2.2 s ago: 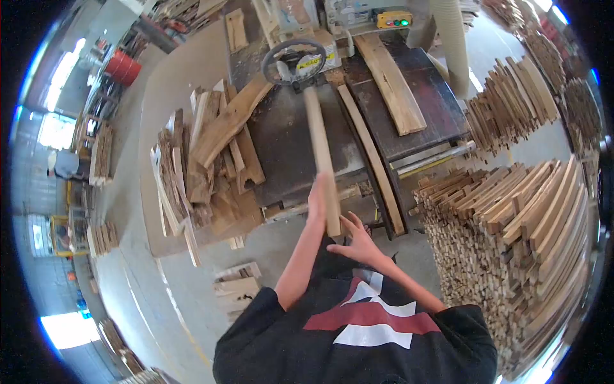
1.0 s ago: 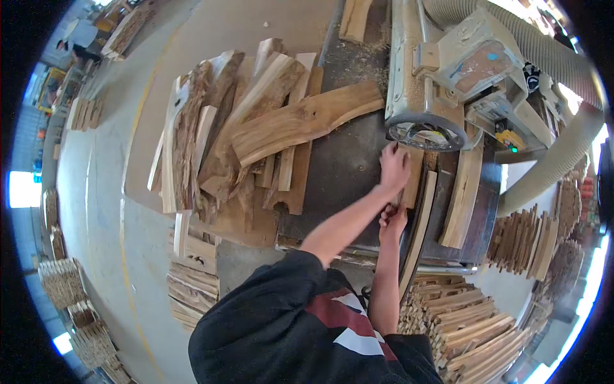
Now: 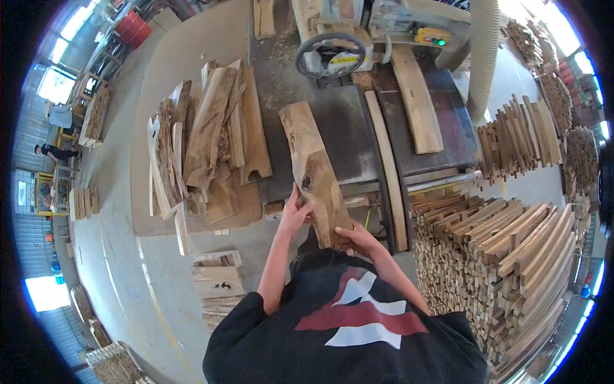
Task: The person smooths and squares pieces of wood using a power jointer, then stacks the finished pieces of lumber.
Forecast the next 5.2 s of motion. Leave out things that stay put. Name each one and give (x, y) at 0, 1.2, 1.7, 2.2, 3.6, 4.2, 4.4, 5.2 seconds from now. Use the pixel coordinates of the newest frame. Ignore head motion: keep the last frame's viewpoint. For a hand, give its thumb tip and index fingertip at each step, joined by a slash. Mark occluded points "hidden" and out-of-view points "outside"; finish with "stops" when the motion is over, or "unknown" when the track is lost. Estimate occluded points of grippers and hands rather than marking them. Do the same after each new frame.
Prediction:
wide knotty board: (315, 173) (352, 110) (338, 99) hidden hidden hidden hidden hidden
board with a long crack: (264, 17) (264, 17) (260, 7) (274, 43) (350, 151) (340, 112) (334, 102) hidden
wide brown wood slab: (209, 125) (209, 125) (209, 125) (209, 125) (209, 125) (209, 125) (209, 125) (235, 132)
left hand: (314, 203)/(298, 182) (330, 98)/(322, 91) (277, 29)/(267, 22) (290, 82)/(283, 72) (354, 211)/(344, 181) (342, 150)/(334, 127) (338, 135)/(329, 110) (259, 176)/(238, 166)
right hand: (337, 229)/(334, 223) (360, 135)/(351, 146) (348, 90)/(339, 110) (339, 100)/(334, 110) (368, 200)/(369, 188) (355, 142)/(356, 133) (350, 122)/(347, 121) (331, 158)/(326, 166)

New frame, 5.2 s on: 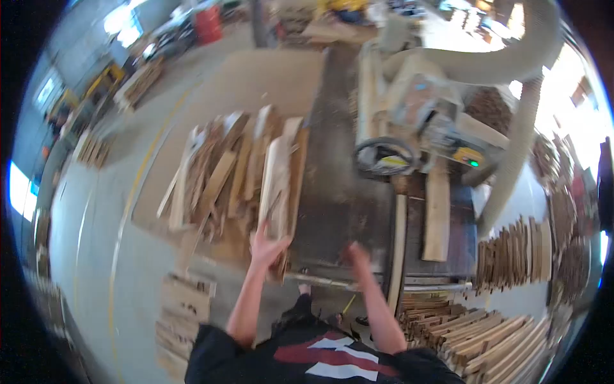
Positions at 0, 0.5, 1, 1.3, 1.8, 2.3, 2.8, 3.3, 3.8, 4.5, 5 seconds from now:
wide brown wood slab: (276, 187) (345, 252) (378, 228) (380, 212) (377, 203) hidden hidden hidden hidden hidden hidden
narrow pale wood strip: hidden (338, 68) (338, 68) (338, 68) (338, 68) (339, 66) (339, 143) (347, 238) (385, 260) (384, 194) (385, 175)
narrow knotty wood piece: hidden hidden hidden hidden hidden hidden hidden (331, 96) (331, 96) (331, 96) (331, 110)
left hand: (288, 239)/(270, 220) (345, 283)/(332, 267) (374, 250)/(362, 233) (378, 214)/(367, 200) (321, 119)/(315, 115) (340, 91)/(336, 86) (324, 180)/(329, 181) (330, 277)/(344, 272) (371, 274)/(365, 261) (360, 178)/(355, 172) (331, 145)/(322, 134)
right hand: (353, 245)/(344, 249) (359, 308)/(358, 302) (378, 281)/(364, 282) (379, 254)/(368, 263) (384, 204)/(373, 215) (378, 202)/(373, 207) (362, 201)/(361, 204) (346, 292)/(344, 289) (355, 312)/(351, 312) (381, 226)/(374, 239) (384, 183)/(377, 198)

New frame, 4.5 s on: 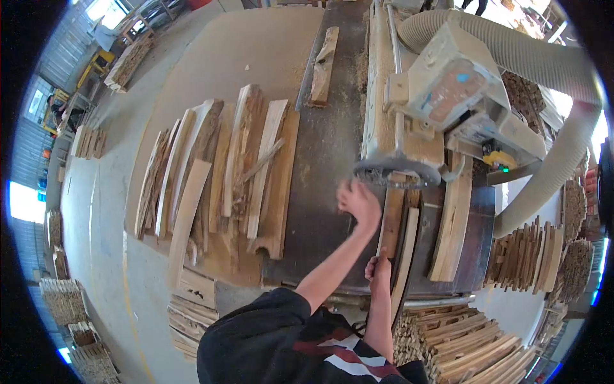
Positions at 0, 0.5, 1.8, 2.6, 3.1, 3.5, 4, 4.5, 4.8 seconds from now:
board with a long crack: hidden (338, 23) (338, 23) (344, 164) (372, 298) (387, 267) (388, 225) (384, 205) (387, 193)
narrow pale wood strip: (391, 221) (396, 195) hidden hidden hidden hidden hidden hidden hidden
narrow knotty wood piece: (323, 67) (327, 92) (391, 222) hidden hidden hidden hidden hidden hidden
thin tapered wood slat: (267, 168) (267, 168) (267, 168) (267, 168) (267, 168) (267, 168) (267, 168) (267, 150) (271, 162)
left hand: (364, 187)/(357, 178) (328, 138)/(315, 123) (345, 189)/(343, 187) (342, 217)/(332, 204) (357, 304)/(341, 290) (387, 263)/(368, 248) (390, 218)/(375, 203) (261, 199)/(250, 188) (271, 216)/(260, 197)
right hand: (386, 246)/(374, 262) (394, 192)/(383, 211) (389, 244)/(377, 251) (360, 216)/(358, 217) (339, 327)/(339, 329) (370, 295)/(361, 303) (383, 254)/(373, 265) (390, 216)/(379, 223) (366, 258)/(359, 260)

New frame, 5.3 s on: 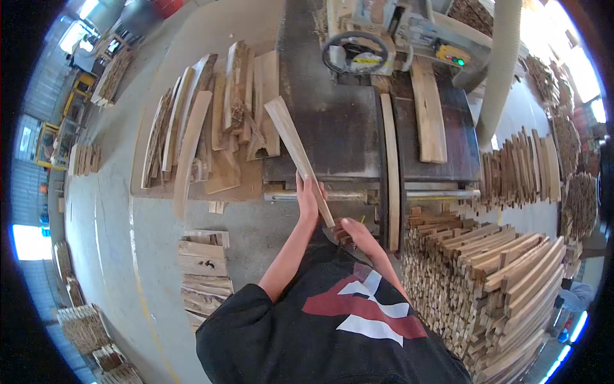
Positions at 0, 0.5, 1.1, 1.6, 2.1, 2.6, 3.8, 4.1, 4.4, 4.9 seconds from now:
thin tapered wood slat: (297, 158) (335, 148) (347, 151) (368, 117) (371, 100) hidden hidden hidden hidden hidden
thick bark-edged plank: (235, 86) (235, 86) (235, 86) (235, 86) (235, 86) (235, 81) (366, 139) (370, 118) (372, 111) (367, 93)
thick pale wood batten: hidden hidden hidden hidden hidden hidden (239, 88) (239, 88) (239, 88) (237, 75)
left hand: (306, 176)/(308, 169) (343, 180)/(332, 168) (355, 182)/(347, 169) (374, 133)/(365, 123) (362, 87)/(357, 80) (244, 114)/(227, 98) (371, 156)/(358, 143) (368, 121)/(354, 109) (359, 89)/(353, 82) (252, 101)/(240, 91)
right hand: (346, 219)/(337, 222) (346, 215)/(345, 220) (360, 215)/(355, 219) (375, 175)/(363, 182) (370, 121)/(361, 128) (365, 83)/(358, 92) (375, 202)/(361, 213) (374, 163)/(361, 173) (369, 130)/(359, 139) (365, 90)/(357, 98)

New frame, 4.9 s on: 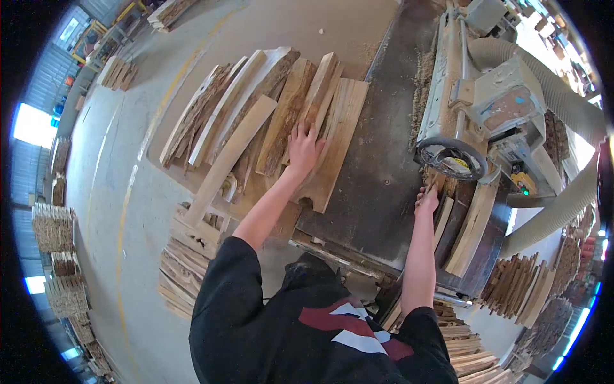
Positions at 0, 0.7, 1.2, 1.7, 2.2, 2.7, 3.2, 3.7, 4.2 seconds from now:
straight pale wood batten: (325, 106) (325, 106) (313, 154) (371, 250) (390, 276) (403, 272) (430, 225) (433, 194) (439, 181)
thick pale wood batten: (316, 96) (314, 156) (314, 156) (314, 156) (314, 156) (314, 156) (314, 156) (314, 156) (308, 171)
thin bark sliver: hidden (400, 232) (382, 228) (382, 228) (382, 228) (382, 228) (382, 228) (382, 228) hidden
left hand: (321, 140)/(313, 122) (299, 174)/(287, 160) (325, 225)/(313, 205) (363, 277)/(361, 258) (372, 271)/(382, 278) (386, 278)/(383, 268) (420, 233)/(414, 218) (419, 175)/(417, 160) (308, 177)/(303, 167)
right hand: (435, 183)/(424, 186) (393, 260)/(399, 258) outside outside (361, 325)/(358, 320) (362, 316)/(368, 312) (398, 272)/(381, 276) (427, 213)/(412, 222) (327, 251)/(327, 248)

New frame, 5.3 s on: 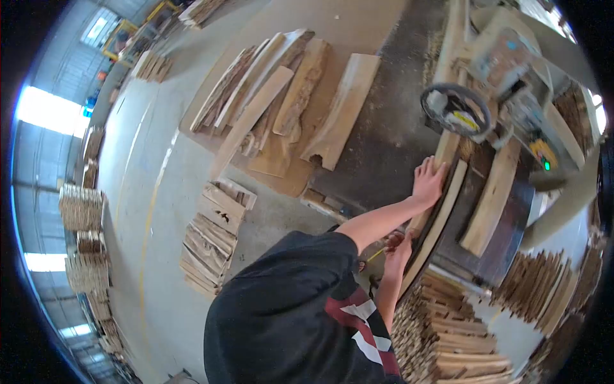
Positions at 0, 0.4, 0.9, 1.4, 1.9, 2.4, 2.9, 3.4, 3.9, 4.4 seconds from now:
thick pale wood batten: (436, 180) (443, 159) (448, 138) hidden hidden hidden hidden hidden hidden hidden
long smooth flat plank: (249, 120) (249, 120) (252, 118) (355, 202) (427, 194) (444, 172) (452, 147) hidden hidden hidden
slender light wood strip: (248, 79) (248, 79) (248, 79) (248, 79) (248, 79) (248, 79) (247, 80) (353, 160) (397, 184) (383, 131)
left hand: (438, 181)/(443, 163) (425, 132)/(428, 126) (232, 143)/(224, 129) (343, 204)/(361, 218) (417, 223)/(414, 207) (436, 147)/(431, 135) (234, 99)/(229, 102) (344, 202)/(342, 188) (376, 236)/(379, 225) (268, 92)/(249, 84)
right hand: (413, 231)/(398, 233) (436, 182)/(422, 189) (439, 159)/(430, 160) (355, 273)/(339, 266) (398, 264)/(386, 256) (432, 198)/(418, 196) (451, 152)/(436, 151) (392, 223)/(388, 224) (381, 253)/(360, 252) (353, 181)/(356, 188)

